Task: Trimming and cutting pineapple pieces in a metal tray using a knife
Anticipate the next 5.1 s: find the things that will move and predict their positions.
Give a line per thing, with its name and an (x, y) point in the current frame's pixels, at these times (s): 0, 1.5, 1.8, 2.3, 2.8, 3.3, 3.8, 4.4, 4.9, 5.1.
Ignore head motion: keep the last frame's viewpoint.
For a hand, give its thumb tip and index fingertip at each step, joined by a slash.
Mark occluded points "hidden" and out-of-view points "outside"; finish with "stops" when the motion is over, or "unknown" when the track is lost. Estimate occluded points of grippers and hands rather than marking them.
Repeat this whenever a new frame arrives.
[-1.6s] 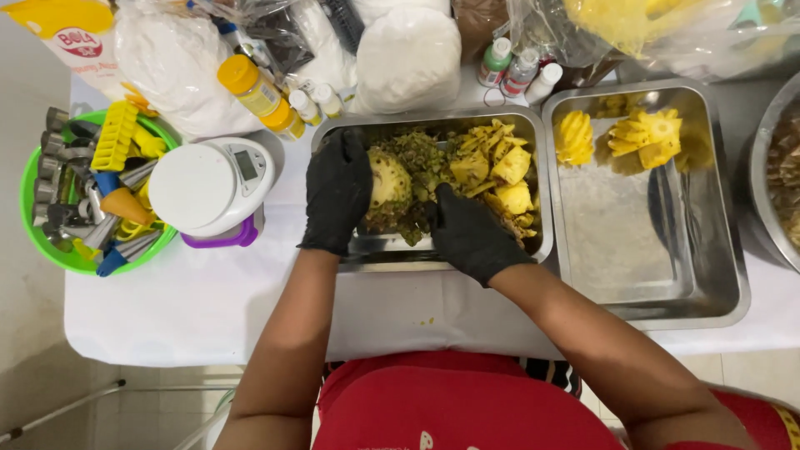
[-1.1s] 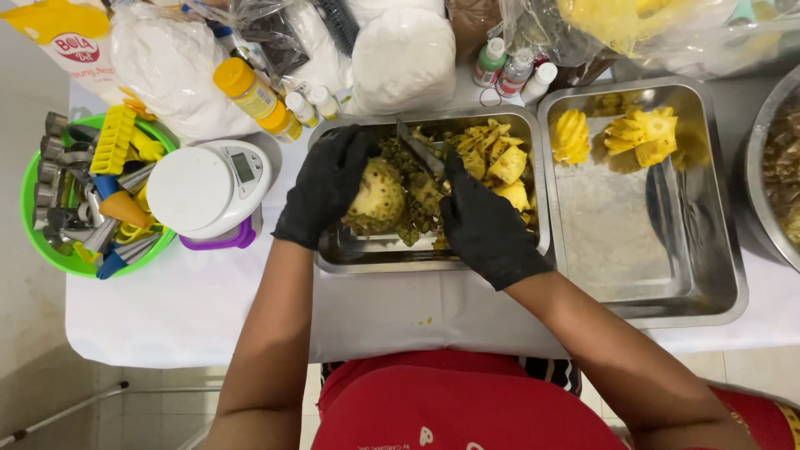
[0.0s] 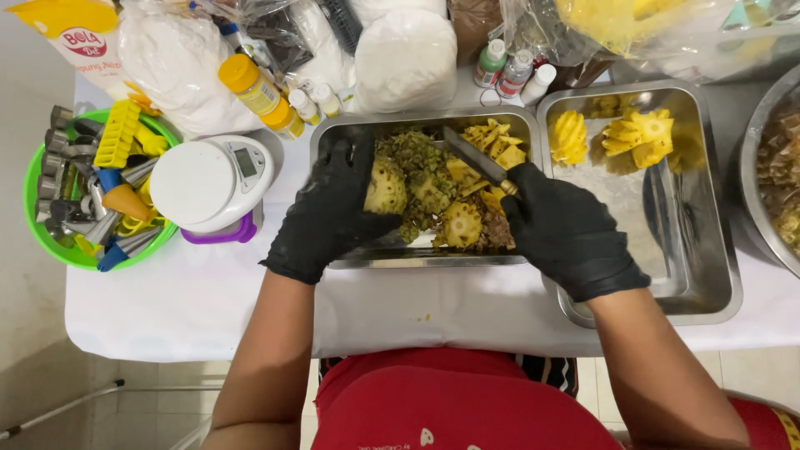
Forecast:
kitchen knife: (490, 169) (399, 184) (406, 184) (405, 180) (414, 193) (414, 192) (421, 187) (418, 187) (417, 180) (404, 165)
left hand: (403, 227)/(375, 123) (370, 148)/(337, 122) (377, 153)/(341, 124) (373, 151)/(346, 120) (373, 152)/(343, 122) (370, 151)/(343, 129) (377, 151)/(351, 124) (374, 152)/(347, 124) (369, 141)/(338, 119) (369, 141)/(339, 120)
right hand: (509, 206)/(513, 181) (409, 220)/(424, 187) (420, 234)/(430, 189) (406, 216)/(423, 191) (419, 221)/(421, 195) (413, 210)/(422, 211) (423, 202)/(424, 203) (424, 204)/(424, 202) (433, 209)/(425, 203) (409, 180)/(407, 180)

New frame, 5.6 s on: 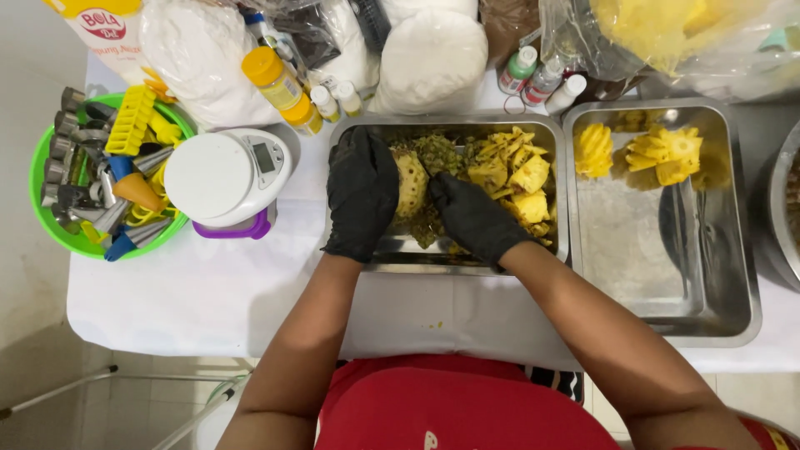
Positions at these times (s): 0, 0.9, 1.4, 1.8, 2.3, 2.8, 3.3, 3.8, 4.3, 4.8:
kitchen knife: (428, 174) (431, 182) (449, 176) (454, 190) (423, 182) (416, 149) (438, 188) (422, 171) (432, 178) (431, 178)
left hand: (398, 147)/(368, 125) (385, 137)/(364, 123) (379, 137)/(355, 123) (348, 153)/(354, 140) (368, 138)/(347, 127) (376, 137)/(352, 123) (384, 135)/(360, 117) (378, 136)/(351, 118) (381, 134)/(357, 119) (386, 129)/(358, 118)
right hand: (431, 190)/(429, 187) (441, 211)/(436, 205) (458, 200)/(464, 166) (447, 210)/(445, 169) (451, 226)/(454, 187) (438, 191)/(442, 162) (445, 217)/(455, 185) (438, 211)/(447, 165) (442, 215)/(446, 182) (442, 211)/(445, 195)

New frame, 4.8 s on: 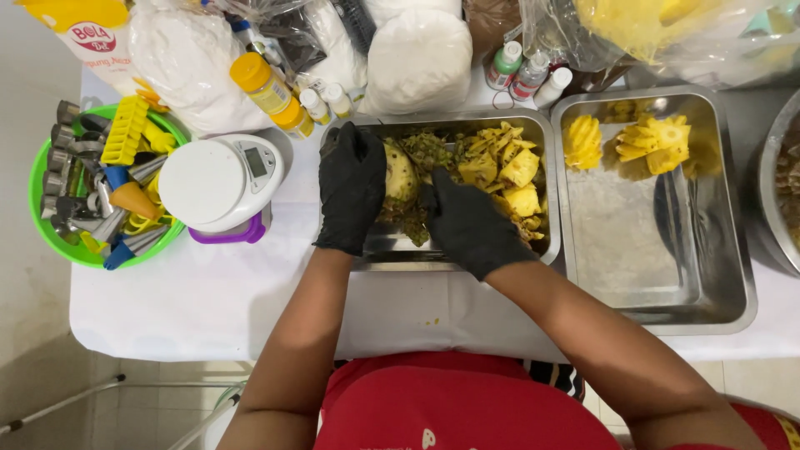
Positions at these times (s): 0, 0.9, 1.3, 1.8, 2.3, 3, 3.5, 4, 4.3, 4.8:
partly peeled pineapple: (396, 177) (398, 179) (399, 181) (398, 182) (393, 195) (399, 200) (398, 199) (399, 194) stops
kitchen knife: (419, 175) (421, 173) (427, 184) (434, 190) (454, 185) (425, 193) (410, 181) (420, 187) (423, 187) (428, 184)
left hand: (373, 128)/(346, 119) (379, 129)/(353, 117) (383, 132)/(356, 118) (383, 134)/(356, 120) (412, 152)/(403, 143) (383, 153)/(360, 125) (384, 161)/(355, 127) (386, 165)/(367, 129) (393, 165)/(367, 133) (400, 163)/(368, 131)
right hand: (430, 207)/(433, 191) (429, 197)/(433, 168) (431, 202)/(436, 169) (430, 212)/(440, 177) (453, 212)/(475, 167) (445, 231)/(451, 184) (414, 211)/(428, 179) (423, 214)/(437, 200) (426, 219)/(443, 195) (433, 213)/(444, 190)

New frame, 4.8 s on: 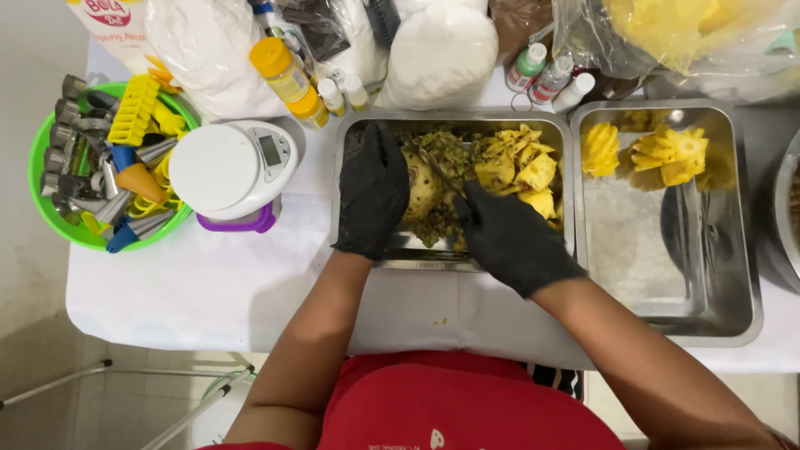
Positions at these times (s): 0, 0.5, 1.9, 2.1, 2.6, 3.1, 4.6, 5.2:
partly peeled pineapple: (418, 189) (418, 187) (393, 188) (393, 188) (424, 190) (413, 197) (413, 187) (415, 181)
kitchen knife: (449, 183) (453, 183) (533, 172) (560, 175) (512, 177) (437, 193) (423, 164) (437, 172)
left hand: (420, 159)/(389, 125) (415, 148)/(387, 121) (511, 192)/(540, 149) (479, 202)/(492, 136) (442, 220)/(423, 130) (408, 158)/(371, 122) (393, 140)/(362, 113) (395, 139)/(365, 110)
right hand: (454, 213)/(463, 190) (456, 212)/(462, 189) (537, 225)/(566, 174) (575, 208)/(596, 211) (525, 211)/(540, 197) (449, 235)/(463, 200) (431, 204)/(448, 180) (443, 189)/(439, 183)

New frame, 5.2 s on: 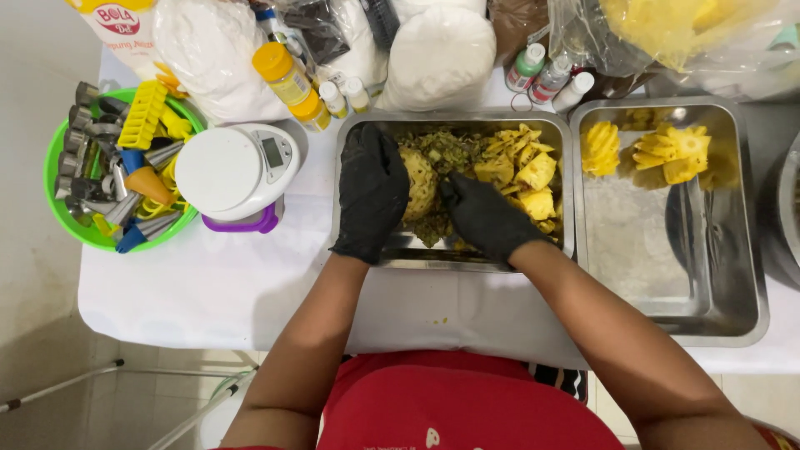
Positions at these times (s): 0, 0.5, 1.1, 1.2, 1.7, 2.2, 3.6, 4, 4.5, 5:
partly peeled pineapple: (416, 185) (416, 185) (384, 186) (384, 186) (411, 181) (409, 183) (413, 183) stops
kitchen knife: (438, 176) (464, 173) (510, 185) (524, 190) (515, 172) (432, 196) (438, 189) (441, 190) stops
left hand: (396, 144)/(367, 117) (394, 142)/(365, 121) (463, 190)/(495, 137) (458, 189)/(495, 134) (437, 212)/(400, 126) (400, 173)/(368, 131) (401, 156)/(363, 127) (400, 158)/(368, 130) (398, 160)/(372, 134) (400, 150)/(367, 126)
right hand: (442, 193)/(440, 187) (471, 212)/(489, 173) (522, 228)/(536, 197) (538, 217)/(557, 208) (529, 206)/(547, 185) (450, 237)/(462, 195) (441, 215)/(459, 196) (452, 223)/(465, 197) (457, 208)/(464, 199) (449, 205)/(457, 196)

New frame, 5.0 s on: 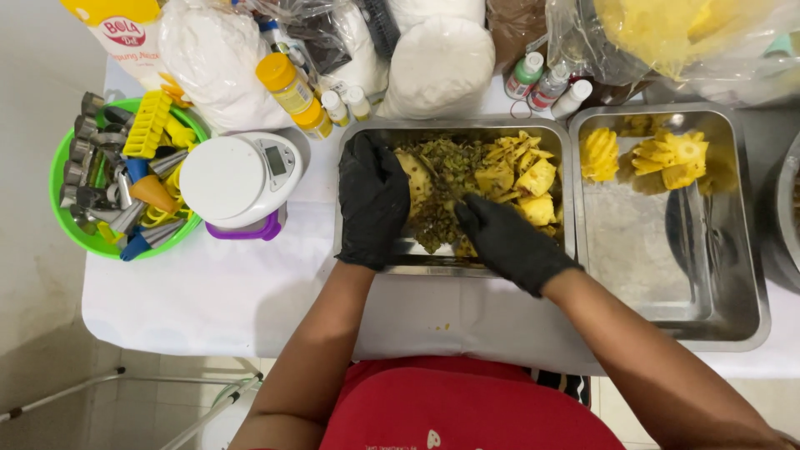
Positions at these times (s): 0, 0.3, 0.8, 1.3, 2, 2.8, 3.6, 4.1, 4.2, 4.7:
partly peeled pineapple: (415, 183) (417, 182) (418, 180) (418, 179) (418, 179) (420, 184) (393, 181) (375, 179) (375, 179) (409, 198)
kitchen knife: (445, 191) (436, 175) (437, 175) (437, 176) (443, 179) (442, 186) (498, 175) (554, 176) (554, 176) (471, 197)
left hand: (400, 154)/(367, 130) (397, 145)/(362, 125) (402, 156)/(374, 131) (400, 139)/(374, 125) (387, 152)/(384, 148) (385, 150)/(385, 146) (457, 192)/(472, 130) (450, 195)/(459, 129) (448, 187)/(408, 117) (401, 133)/(386, 106)
right hand: (449, 208)/(457, 199) (438, 187)/(444, 180) (440, 194)/(442, 190) (456, 194)/(445, 187) (463, 196)/(455, 202) (453, 205)/(437, 186) (505, 217)/(519, 174) (571, 209)/(587, 210) (574, 206)/(592, 212) (471, 220)/(484, 193)

